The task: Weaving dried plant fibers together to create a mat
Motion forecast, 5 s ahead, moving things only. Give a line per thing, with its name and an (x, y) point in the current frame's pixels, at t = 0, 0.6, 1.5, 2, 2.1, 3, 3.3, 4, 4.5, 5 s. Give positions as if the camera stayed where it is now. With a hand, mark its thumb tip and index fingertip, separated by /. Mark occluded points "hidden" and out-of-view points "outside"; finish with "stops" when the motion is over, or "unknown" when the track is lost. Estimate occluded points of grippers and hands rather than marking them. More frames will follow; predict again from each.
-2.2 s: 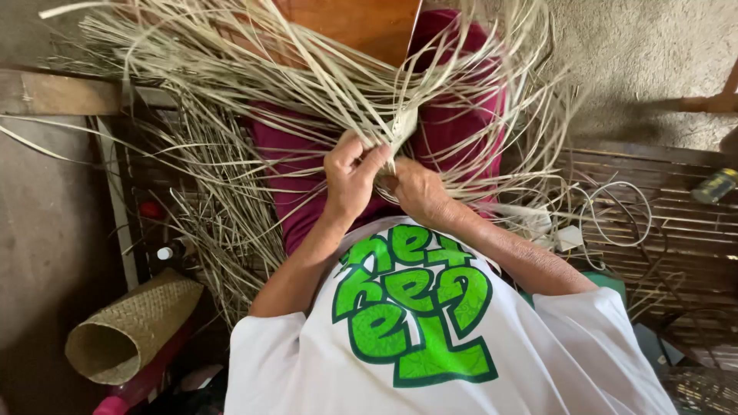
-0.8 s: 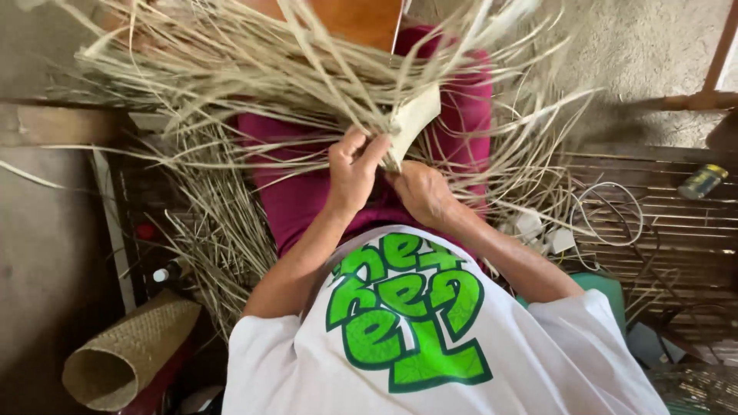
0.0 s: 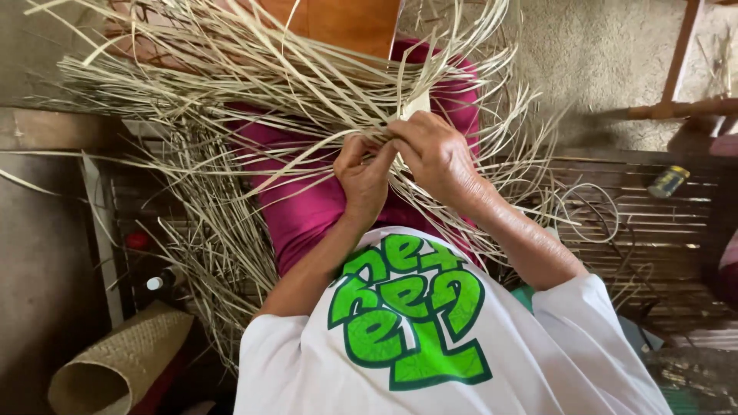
partly woven straw mat with long loose strands: (412, 110) (416, 124) (400, 137) (404, 130) (407, 123) (402, 142) (406, 132) (408, 128) (403, 140) (405, 141)
left hand: (406, 139)/(389, 146) (409, 141)/(401, 149) (369, 169)/(363, 171) (377, 159)/(373, 159) (382, 157)/(379, 156) (382, 146)/(383, 140) (387, 145)/(386, 148) (397, 150)/(394, 142) (400, 151)/(392, 157) (399, 151)/(391, 155)
right hand: (395, 141)/(390, 128) (391, 206)/(386, 182) (377, 178)/(383, 188) (385, 170)/(386, 162) (396, 149)/(402, 138) (385, 143)/(390, 145) (391, 178)/(400, 176) (410, 168)/(408, 164) (389, 141)/(380, 136) (390, 131)/(392, 137)

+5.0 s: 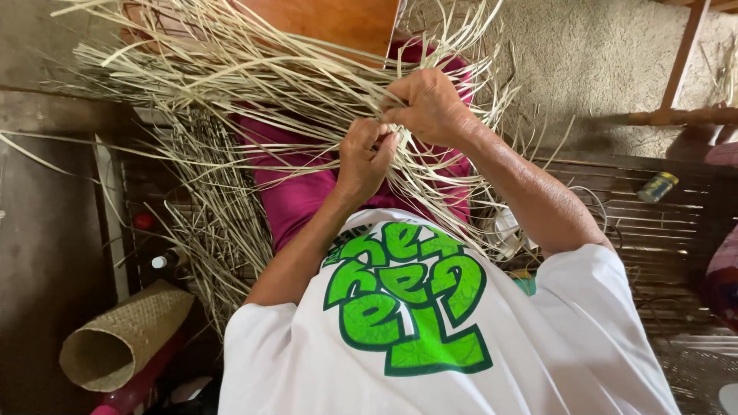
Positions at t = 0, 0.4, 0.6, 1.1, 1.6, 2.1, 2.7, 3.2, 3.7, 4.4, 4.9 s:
partly woven straw mat with long loose strands: (399, 127) (405, 104) (403, 110) (404, 109) (400, 124) (398, 127) (407, 113) (406, 113) (403, 127) (399, 117) (406, 118)
left hand: (393, 136)/(385, 140) (392, 126)/(392, 132) (389, 124)/(387, 127) (397, 132)/(393, 135) (395, 137)/(395, 135) (385, 133)/(390, 130) (397, 129)/(393, 134) (402, 133)/(398, 134) (390, 132)/(393, 121) (387, 125)/(390, 127) (407, 131)/(392, 121)
right hand: (385, 115)/(386, 121) (400, 148)/(412, 154) (412, 148)/(417, 140) (408, 142)/(404, 145) (392, 107)/(398, 119) (391, 116)/(398, 121) (412, 145)/(415, 152) (407, 132)/(411, 138) (394, 107)/(394, 102) (411, 153)/(418, 150) (382, 198)/(377, 176)

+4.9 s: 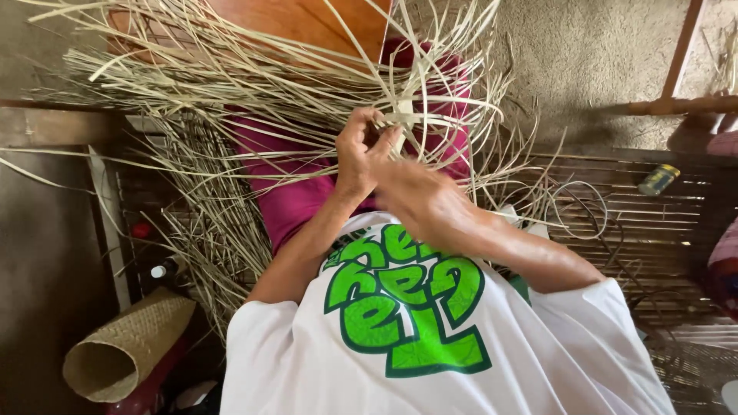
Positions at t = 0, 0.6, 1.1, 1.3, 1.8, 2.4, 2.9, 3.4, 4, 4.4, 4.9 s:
left hand: (404, 129)/(389, 119) (317, 67)/(323, 75) (346, 124)/(346, 141) (369, 128)/(365, 148) (386, 140)/(379, 141) (393, 131)/(378, 134) (382, 132)/(377, 140) (377, 175)/(374, 168) (372, 152)/(371, 147) (377, 150)/(375, 148) (376, 145)/(377, 143)
right hand: (379, 198)/(373, 175) (416, 168)/(421, 184) (401, 166)/(412, 185) (393, 164)/(403, 197) (391, 175)/(390, 175) (381, 131)/(383, 125) (394, 141)/(406, 135) (381, 155)/(392, 170) (381, 152)/(384, 160) (373, 131)/(375, 135) (369, 132)/(382, 131)

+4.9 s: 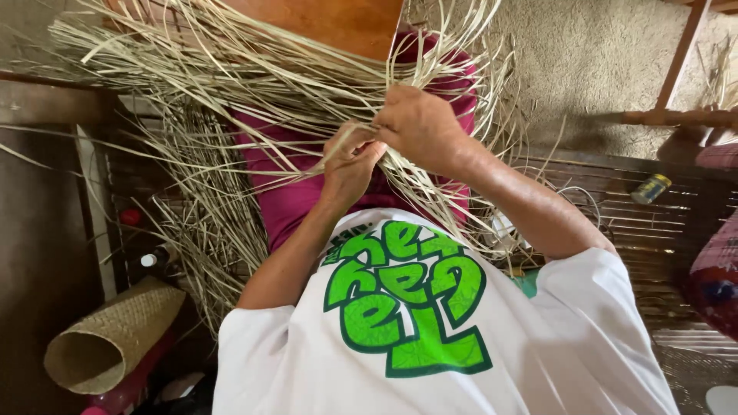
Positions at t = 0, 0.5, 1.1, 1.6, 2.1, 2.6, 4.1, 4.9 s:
left hand: (382, 142)/(383, 140) (383, 142)/(382, 145) (379, 141)/(381, 140) (384, 138)/(381, 139) (389, 135)/(389, 132) (391, 136)/(394, 134) (391, 131)/(392, 144) (406, 141)/(400, 145)
right hand: (375, 128)/(387, 129) (376, 111)/(400, 121) (376, 124)/(385, 127) (376, 116)/(383, 124) (405, 144)/(406, 140) (412, 154)/(412, 158) (403, 165)/(402, 161) (413, 133)/(400, 131)

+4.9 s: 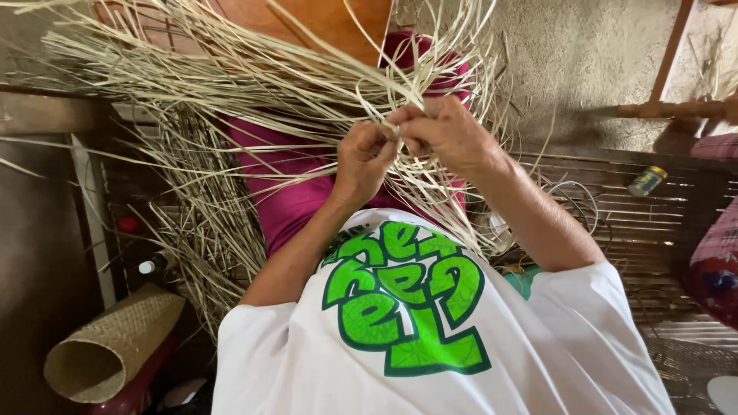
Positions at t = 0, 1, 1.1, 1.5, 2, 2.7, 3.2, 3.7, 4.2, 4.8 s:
partly woven straw mat with long loose strands: (402, 113) (404, 116) (404, 117) (402, 117) (400, 119) (397, 134) stops
left hand: (400, 139)/(394, 143) (397, 139)/(398, 141) (398, 142)/(397, 139) (400, 143)/(397, 135) (396, 143)/(399, 139) (388, 146)/(389, 141) (394, 153)/(394, 138) (389, 147)/(392, 156) stops
right hand: (406, 130)/(393, 129) (414, 150)/(420, 142) (408, 155)/(412, 149) (409, 156)/(409, 150) (406, 127)/(391, 130) (397, 110)/(411, 123) (390, 123)/(400, 132) (378, 120)/(385, 126) (391, 112)/(393, 114) (388, 118)/(390, 119)

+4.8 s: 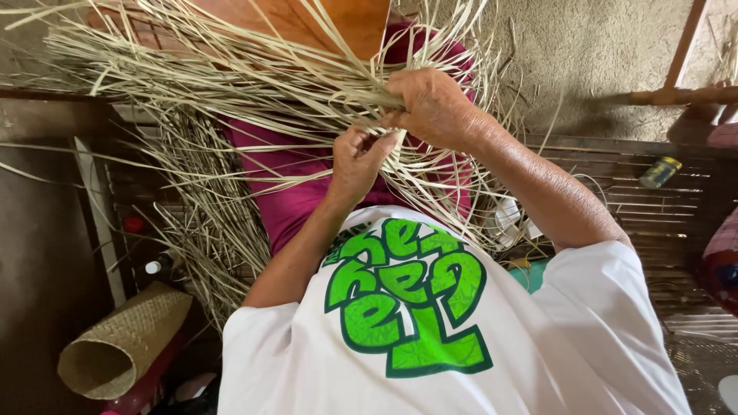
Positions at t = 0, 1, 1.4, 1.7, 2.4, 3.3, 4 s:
partly woven straw mat with long loose strands: (397, 129) (404, 114) (408, 110) (404, 119) (398, 120) (402, 111) (405, 117)
left hand: (392, 142)/(391, 125) (396, 126)/(394, 138) (405, 129)/(395, 120) (340, 81)/(346, 92) (372, 132)/(368, 145) (392, 135)/(379, 132) (388, 138)/(379, 146)
right hand: (385, 112)/(387, 113) (407, 148)/(422, 116) (394, 163)/(409, 126) (419, 172)/(424, 183) (381, 191)/(399, 188) (391, 143)/(386, 132) (354, 214)/(338, 205)

